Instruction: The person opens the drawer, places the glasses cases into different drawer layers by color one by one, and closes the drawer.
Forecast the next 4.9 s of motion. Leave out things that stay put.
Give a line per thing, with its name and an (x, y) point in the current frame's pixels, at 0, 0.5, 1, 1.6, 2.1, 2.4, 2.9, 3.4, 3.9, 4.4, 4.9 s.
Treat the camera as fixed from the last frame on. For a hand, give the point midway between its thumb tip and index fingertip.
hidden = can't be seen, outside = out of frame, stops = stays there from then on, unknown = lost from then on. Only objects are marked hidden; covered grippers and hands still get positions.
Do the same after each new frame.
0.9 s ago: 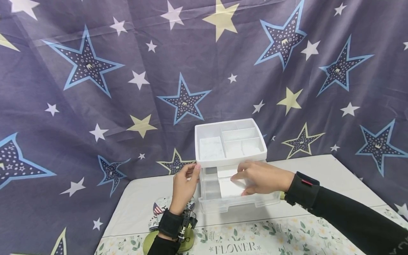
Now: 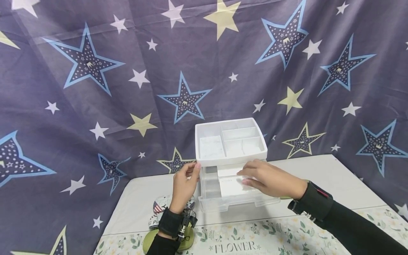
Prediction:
white glasses case: (246, 184) (246, 184) (246, 184) (246, 184) (246, 184) (246, 185) (245, 182) (245, 179) (244, 175) (242, 171) (242, 170)
clear plastic drawer: (238, 188) (238, 188) (238, 188) (238, 188) (238, 188) (238, 188) (238, 186) (237, 183) (236, 180) (235, 178) (235, 176)
right hand: (232, 178) (232, 179) (229, 190) (229, 198) (233, 198) (233, 197) (232, 194) (232, 190) (231, 185) (229, 180) (228, 177)

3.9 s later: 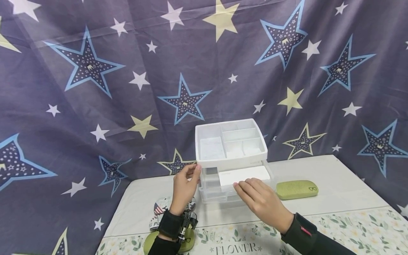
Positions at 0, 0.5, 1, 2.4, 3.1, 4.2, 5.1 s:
white glasses case: (244, 176) (242, 172) (242, 171) (241, 167) hidden hidden hidden
clear plastic drawer: (236, 181) (235, 179) (235, 177) (233, 172) (233, 171) stops
right hand: (231, 186) (229, 181) (228, 178) (226, 174) (226, 171) (225, 173) (223, 181)

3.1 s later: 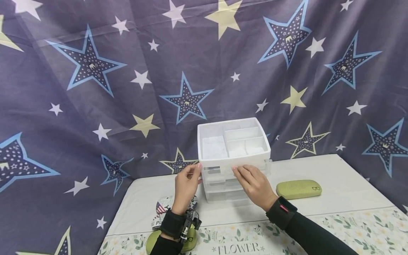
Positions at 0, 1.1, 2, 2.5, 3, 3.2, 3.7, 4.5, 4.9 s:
right hand: (228, 170) (227, 173) (225, 180) stops

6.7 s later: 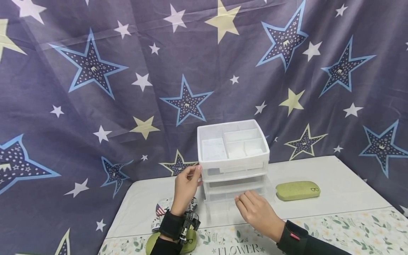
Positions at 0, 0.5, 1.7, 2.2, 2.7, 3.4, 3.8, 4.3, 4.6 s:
right hand: (230, 197) (231, 202) (234, 211) (234, 214) (247, 206) (269, 198) (275, 189) (276, 189) (279, 190)

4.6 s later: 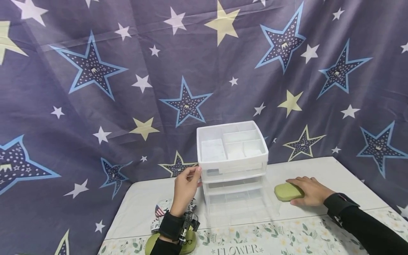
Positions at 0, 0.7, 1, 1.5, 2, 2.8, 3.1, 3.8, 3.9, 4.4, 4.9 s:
green glasses case: (296, 191) (297, 190) (299, 188) (299, 177) (297, 174) (281, 175) (275, 178) (257, 183) (255, 183) (248, 188) (245, 192)
right hand: (278, 190) (282, 192) (284, 188) (284, 178) (282, 174) (265, 175) (259, 177) (243, 182) (241, 183) (233, 189) (229, 195)

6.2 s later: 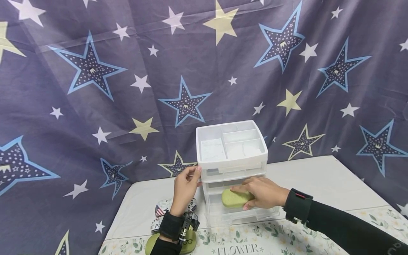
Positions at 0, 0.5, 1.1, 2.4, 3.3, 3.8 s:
green glasses case: (245, 196) (245, 197) (245, 197) (244, 192) (242, 188) (242, 188)
right hand: (230, 198) (232, 198) (244, 201) (248, 195) (246, 191) (242, 188)

